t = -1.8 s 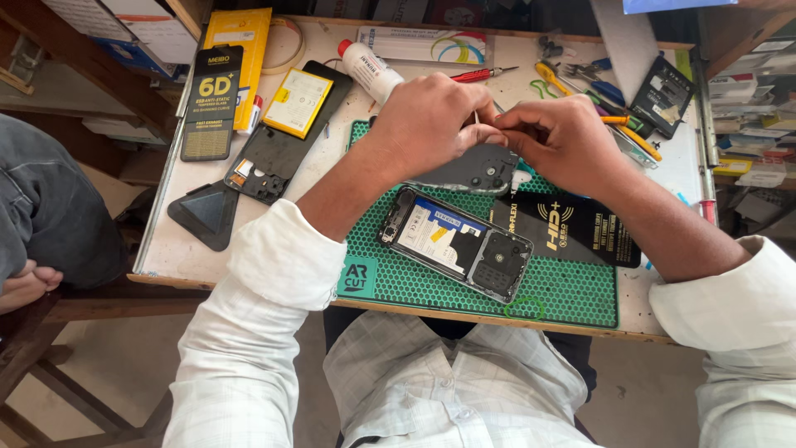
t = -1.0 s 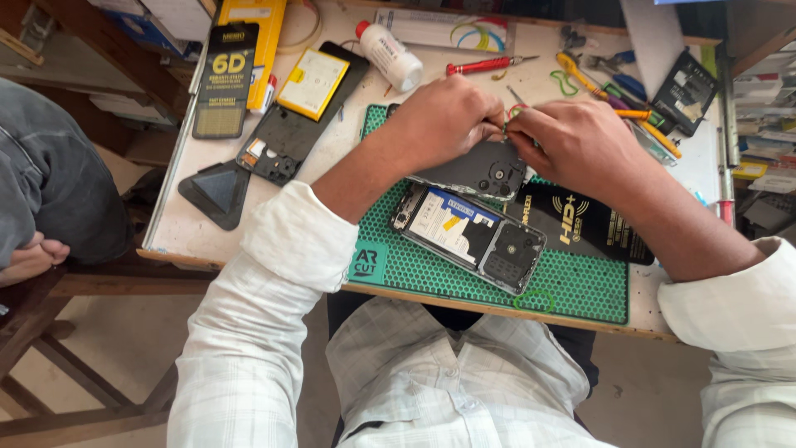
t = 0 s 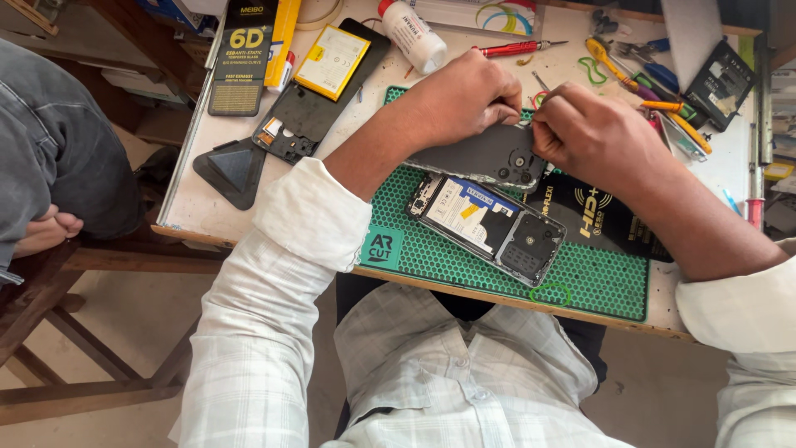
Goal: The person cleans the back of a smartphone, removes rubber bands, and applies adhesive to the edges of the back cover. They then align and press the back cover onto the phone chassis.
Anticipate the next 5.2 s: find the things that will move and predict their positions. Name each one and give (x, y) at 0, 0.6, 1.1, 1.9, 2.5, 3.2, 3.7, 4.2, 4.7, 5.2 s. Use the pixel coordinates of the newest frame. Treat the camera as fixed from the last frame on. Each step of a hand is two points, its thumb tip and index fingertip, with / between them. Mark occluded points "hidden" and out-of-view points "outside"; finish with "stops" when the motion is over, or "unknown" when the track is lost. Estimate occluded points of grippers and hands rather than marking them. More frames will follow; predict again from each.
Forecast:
dark gray phone back cover: (473, 152) (471, 151) (474, 150) (483, 156) (483, 156) (481, 146) (491, 138) (492, 147) (491, 152) (495, 143)
left hand: (516, 119)/(519, 109) (515, 118)/(518, 110) (512, 113)/(528, 106) (525, 133)/(536, 116) (528, 121)/(528, 106) (539, 106)/(533, 93) (516, 100)/(516, 91) (517, 104)/(515, 102) (534, 130)/(531, 105) (541, 120)/(529, 99)
right hand: (538, 122)/(550, 121) (576, 107)/(579, 115) (533, 131)/(537, 111) (541, 125)/(543, 113) (542, 134)/(542, 122) (537, 125)/(536, 111) (550, 106)/(544, 99) (545, 116)/(540, 111) (549, 126)/(547, 118) (554, 118)/(544, 106)

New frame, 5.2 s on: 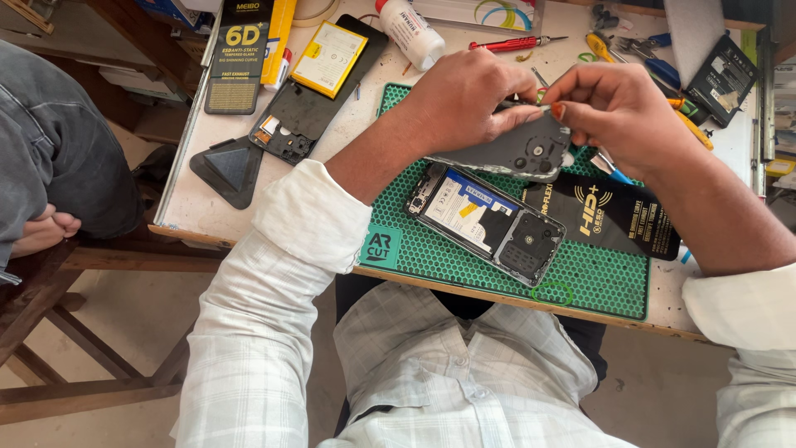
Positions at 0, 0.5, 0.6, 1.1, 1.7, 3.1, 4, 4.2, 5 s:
left hand: (541, 117)/(529, 95) (542, 116)/(528, 93) (541, 117)/(529, 94) (542, 124)/(534, 99) (548, 124)/(540, 97) (542, 144)/(526, 98) stops
right hand: (555, 115)/(544, 103) (559, 112)/(550, 100) (559, 111)/(550, 102) (552, 113)/(556, 111) (552, 111)/(557, 108) (543, 122)/(540, 117) stops

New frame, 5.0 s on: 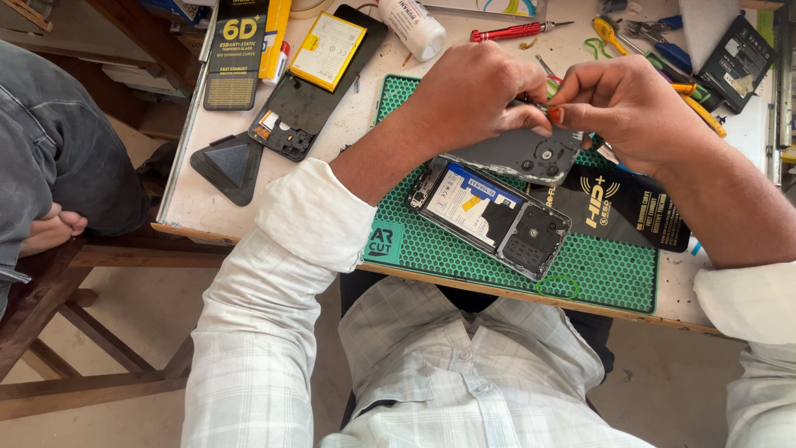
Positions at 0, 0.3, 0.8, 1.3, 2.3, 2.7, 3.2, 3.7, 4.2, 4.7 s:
dark gray phone back cover: (505, 141) (504, 141) (504, 139) (505, 140) (494, 151) (496, 149) (504, 137) (499, 135) (501, 132) (523, 113)
left hand: (549, 138)/(532, 95) (548, 137)/(531, 91) (548, 133)/(533, 92) (549, 134)/(532, 95) (540, 138)/(534, 102) (542, 143)/(535, 108) (539, 105)/(532, 93) (534, 93)/(522, 88) (545, 93)/(528, 86) (534, 172)/(559, 54)
right hand: (551, 116)/(546, 111) (557, 111)/(546, 110) (557, 107)/(544, 108) (547, 109)/(544, 110) (557, 127)/(569, 123) (562, 107)/(576, 106) (561, 111)/(555, 101) (556, 104)/(548, 94) (557, 105)/(557, 99) (576, 84)/(578, 81)

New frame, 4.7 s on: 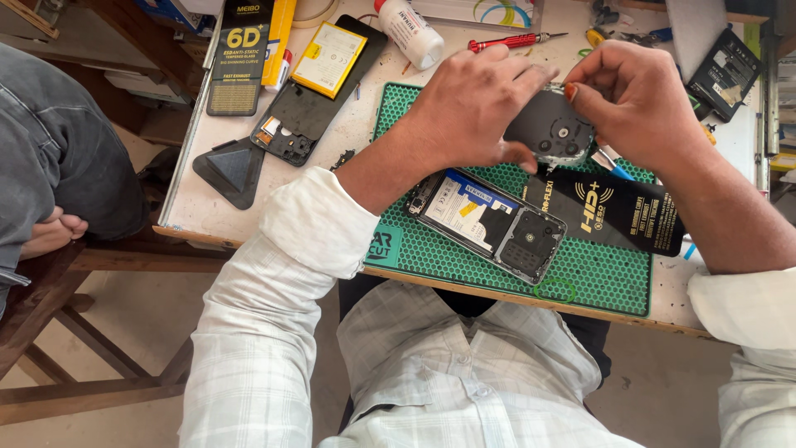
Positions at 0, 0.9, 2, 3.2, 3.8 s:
left hand: (531, 177)/(551, 64) (511, 159)/(551, 70) (504, 182)/(542, 103) (503, 185)/(540, 103) (512, 177)/(548, 78)
right hand: (570, 91)/(572, 89) (573, 80)/(576, 86) (570, 123)/(567, 106) (574, 119)/(565, 106) (566, 102)/(570, 87)

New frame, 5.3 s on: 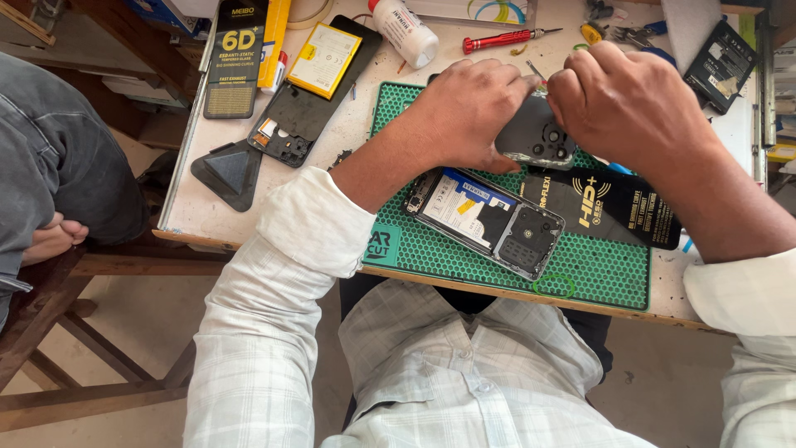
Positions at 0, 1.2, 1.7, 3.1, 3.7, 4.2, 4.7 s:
dark gray phone back cover: (510, 121) (523, 89) (534, 141) (512, 147) (514, 145) (516, 147) (509, 144)
left hand: (514, 171)/(535, 76) (549, 149)/(532, 27) (522, 84)/(524, 90) (520, 91)/(517, 92) (524, 83)/(515, 81) (521, 88)/(520, 84) (519, 89)/(519, 85)
right hand: (556, 94)/(579, 91) (575, 72)/(596, 7) (568, 66)/(563, 41) (546, 100)/(549, 52) stops

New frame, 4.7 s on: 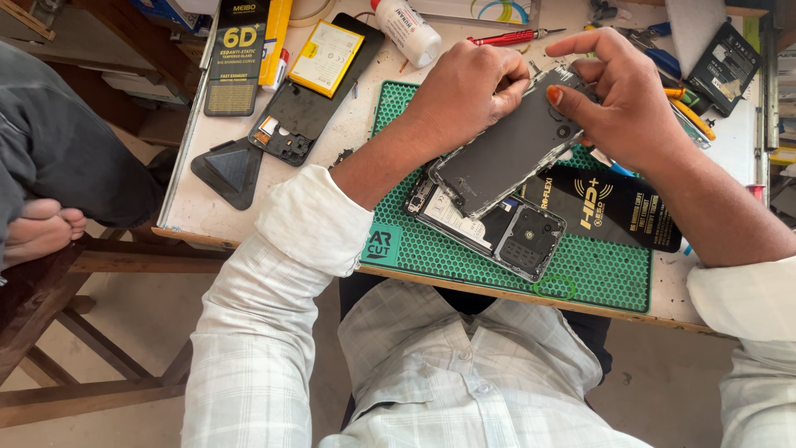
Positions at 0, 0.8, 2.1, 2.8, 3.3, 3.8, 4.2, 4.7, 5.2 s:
left hand: (521, 88)/(521, 84) (519, 93)/(513, 84) (515, 55)/(498, 56) (533, 85)/(524, 82) (531, 86)/(525, 83) (530, 84)/(526, 82) (527, 90)/(527, 83) (530, 86)/(526, 81) (514, 91)/(516, 92)

